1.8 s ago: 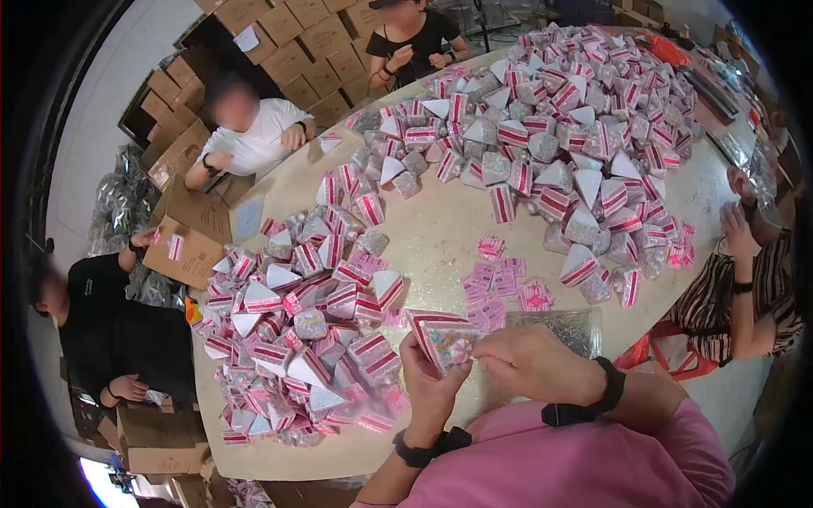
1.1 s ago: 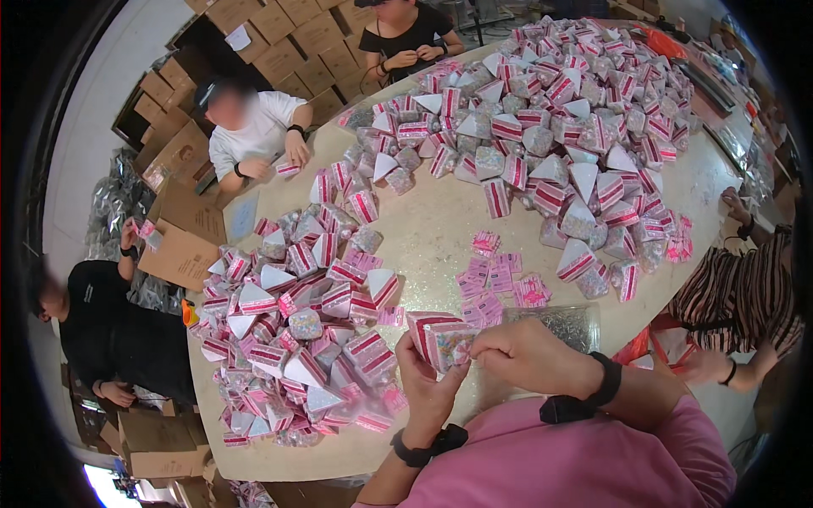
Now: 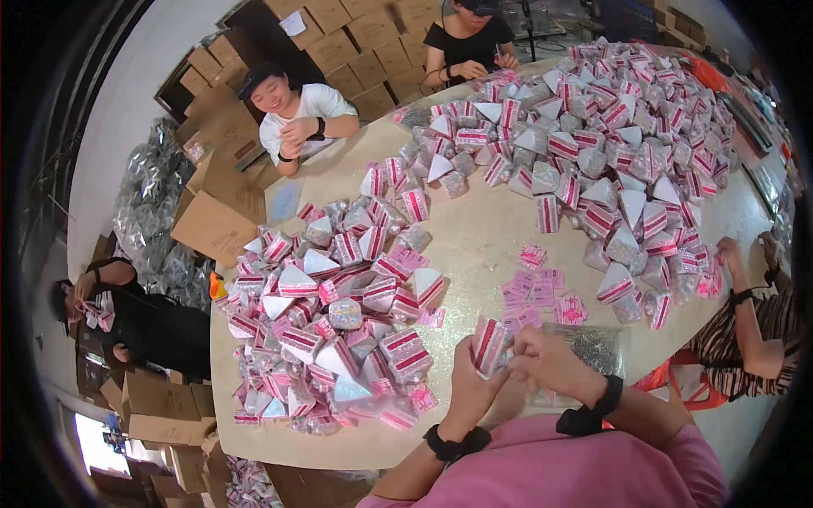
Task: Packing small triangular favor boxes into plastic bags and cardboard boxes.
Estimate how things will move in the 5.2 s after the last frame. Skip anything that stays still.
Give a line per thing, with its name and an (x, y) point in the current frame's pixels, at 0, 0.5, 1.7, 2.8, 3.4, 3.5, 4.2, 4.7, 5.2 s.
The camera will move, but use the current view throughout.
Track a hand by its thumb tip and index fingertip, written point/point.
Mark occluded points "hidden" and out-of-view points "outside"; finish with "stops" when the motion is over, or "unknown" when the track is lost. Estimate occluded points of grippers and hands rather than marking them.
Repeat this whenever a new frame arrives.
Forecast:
pink-striped triangular cake-slice favor: (490, 347) (313, 327) hidden hidden hidden hidden hidden hidden hidden
small pink paper tag: hidden hidden hidden (526, 320) (520, 301) (522, 304) (512, 325) (556, 350) (577, 344)
left hand: (508, 366)/(477, 337) (324, 334)/(306, 319) (537, 388)/(534, 377) (522, 331)/(538, 310) (517, 309)/(515, 293) (517, 310)/(516, 297) (498, 297)/(527, 301) (553, 348)/(555, 322) (551, 364)/(540, 329)
right hand: (515, 368)/(518, 363) (461, 481)/(428, 475) (578, 369)/(577, 359) (596, 374)/(591, 374) (590, 368)/(585, 370) (586, 367)/(583, 369) (591, 358)/(591, 357) (579, 334)/(578, 333) (577, 326)/(575, 323)

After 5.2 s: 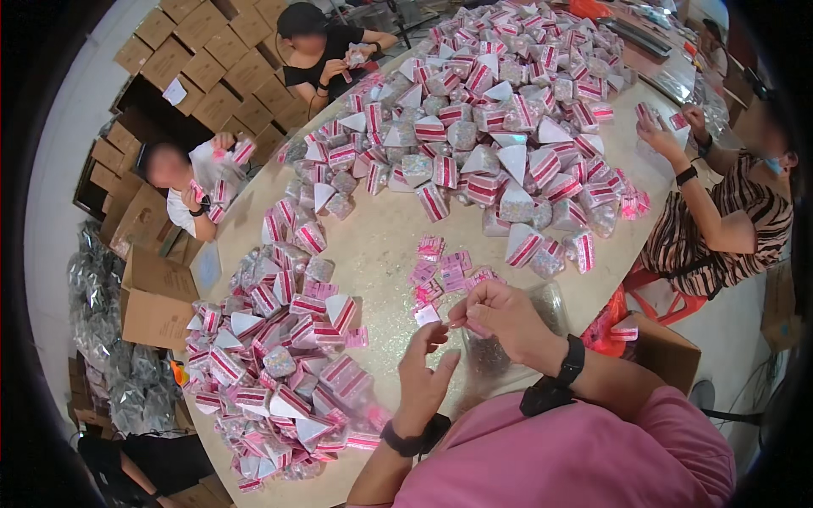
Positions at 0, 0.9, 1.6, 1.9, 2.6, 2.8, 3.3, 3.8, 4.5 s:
pink-striped triangular cake-slice favor: (523, 245) (523, 245) (523, 245) (523, 245) (527, 244) (533, 242) (499, 243) (416, 328) (375, 361)
small pink paper tag: (475, 326) (481, 368) hidden hidden hidden hidden hidden hidden hidden
left hand: (461, 352)/(438, 322) (444, 363)/(450, 320) (441, 339)/(441, 350) (446, 334)/(449, 347) (517, 264)/(512, 228) (523, 263)/(523, 224) (507, 256)/(481, 224) (433, 346)/(418, 316) (409, 381)/(372, 340)
right hand: (467, 310)/(466, 307) (448, 346)/(452, 354) (452, 350)/(448, 339) (465, 352)/(463, 343) (572, 333)/(570, 329) (583, 328)/(581, 325) (565, 320)/(561, 317) (496, 340)/(485, 334) (421, 382)/(411, 373)

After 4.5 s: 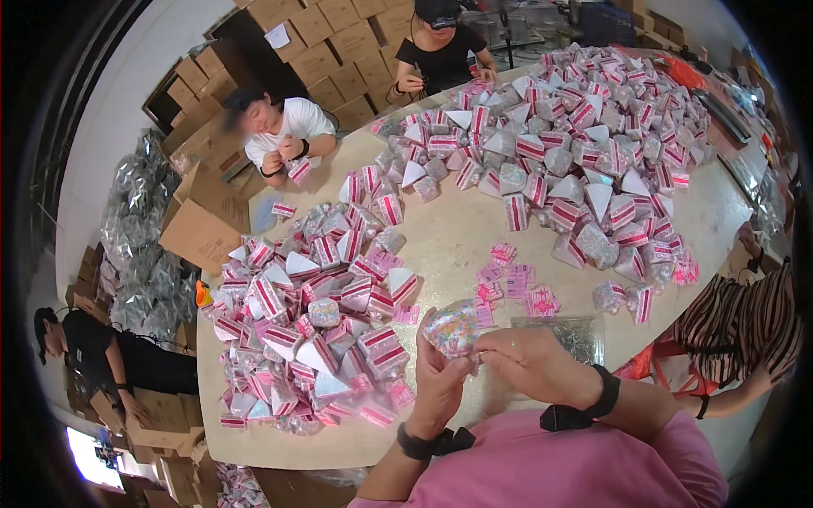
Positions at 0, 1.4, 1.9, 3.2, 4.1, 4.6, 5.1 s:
left hand: (469, 360)/(439, 315) (476, 351)/(419, 314) (475, 351)/(420, 317) (449, 336)/(428, 321) (461, 344)/(416, 311) (459, 346)/(453, 310) (458, 335)/(452, 310)
right hand: (489, 359)/(479, 349) (490, 351)/(491, 344) (483, 355)/(491, 342) (486, 341)/(488, 333) (483, 337)/(485, 331) (493, 318)/(489, 319) (482, 326)/(476, 320)

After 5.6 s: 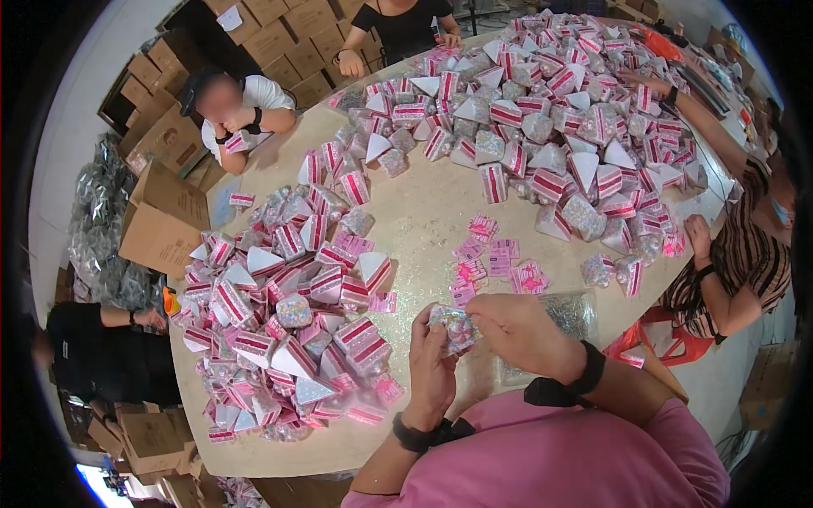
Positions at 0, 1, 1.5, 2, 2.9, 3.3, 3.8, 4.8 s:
pink-striped triangular cake-slice favor: (452, 329) (449, 333) (475, 335) (460, 343) (464, 329) (451, 327) (458, 332) (430, 346)
left hand: (435, 322)/(441, 306) (428, 325)/(430, 316) (485, 344)/(473, 303) (463, 362)/(463, 350) (462, 360)/(464, 368) (448, 349)/(426, 326) (470, 347)/(443, 318) (414, 364)/(407, 322)
right hand: (480, 320)/(472, 313) (494, 333)/(482, 325) (481, 328)/(483, 325) (482, 345)/(474, 343) (505, 372)/(498, 363) (551, 351)/(549, 346) (544, 352)/(541, 351) (475, 340)/(462, 341)

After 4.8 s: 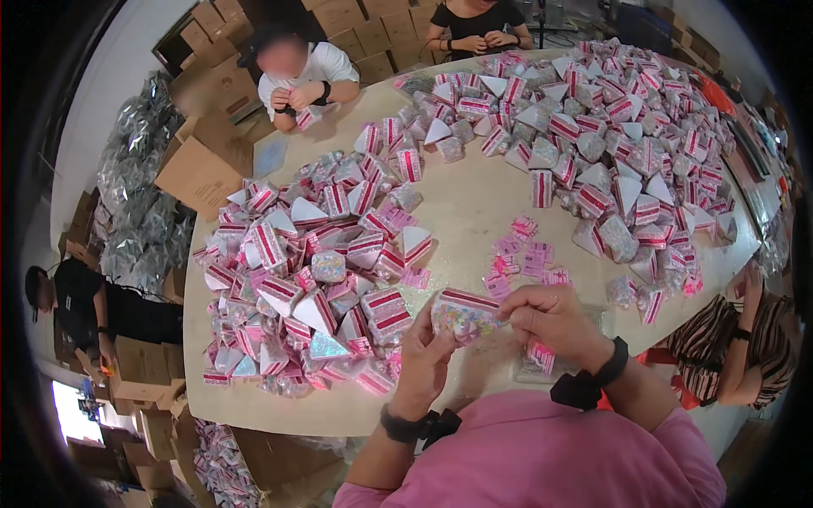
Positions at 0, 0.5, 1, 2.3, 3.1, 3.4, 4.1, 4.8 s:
pink-striped triangular cake-slice favor: (466, 316) (451, 306) (458, 303) (454, 293) (453, 291) (451, 288) (462, 306) (468, 308)
left hand: (449, 330)/(444, 293) (441, 327)/(427, 297) (452, 327)/(432, 300) (464, 321)/(424, 295) (465, 317)/(428, 295) (463, 318)/(425, 294) (467, 318)/(448, 298) (454, 316)/(466, 302)
right hand: (510, 318)/(498, 318) (477, 332)/(470, 322) (479, 329)/(477, 324) (484, 324)/(488, 318) (483, 322)/(489, 314) (485, 312)/(487, 316) (490, 325)/(491, 318) (494, 315)/(490, 311)

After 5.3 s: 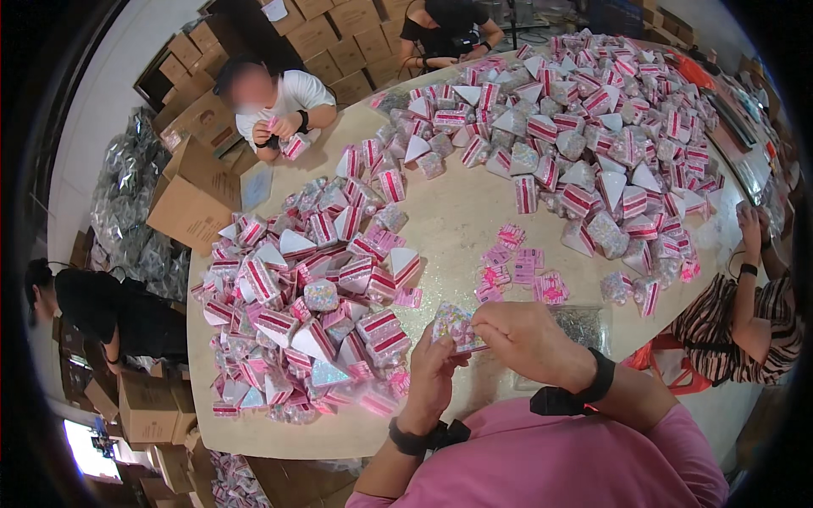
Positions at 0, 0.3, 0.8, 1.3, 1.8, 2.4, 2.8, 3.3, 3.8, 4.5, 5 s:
pink-striped triangular cake-slice favor: (457, 329) (463, 330) (463, 333) (463, 338) (461, 335) (458, 333) (466, 337) (469, 340) (480, 332) stops
small pink paper tag: hidden hidden hidden hidden hidden hidden hidden hidden (547, 343) (539, 373) (488, 375)
left hand: (443, 334)/(457, 322) (444, 336)/(447, 309) (460, 339)/(449, 309) (470, 345)/(453, 312) (443, 336)/(444, 313) (452, 336)/(440, 312) (450, 331)/(449, 314) (443, 331)/(454, 318) (470, 330)/(465, 317) (503, 354)/(494, 344) (492, 351)/(494, 364)
right hand: (482, 328)/(483, 327) (493, 307)/(491, 304) (477, 311)/(475, 308) (483, 335)/(482, 321) (487, 333)/(483, 322) (482, 342)/(483, 333) (486, 324)/(483, 322) (503, 304)/(503, 306) (526, 301)/(514, 302) (504, 342)/(501, 339) (503, 361)/(500, 356)

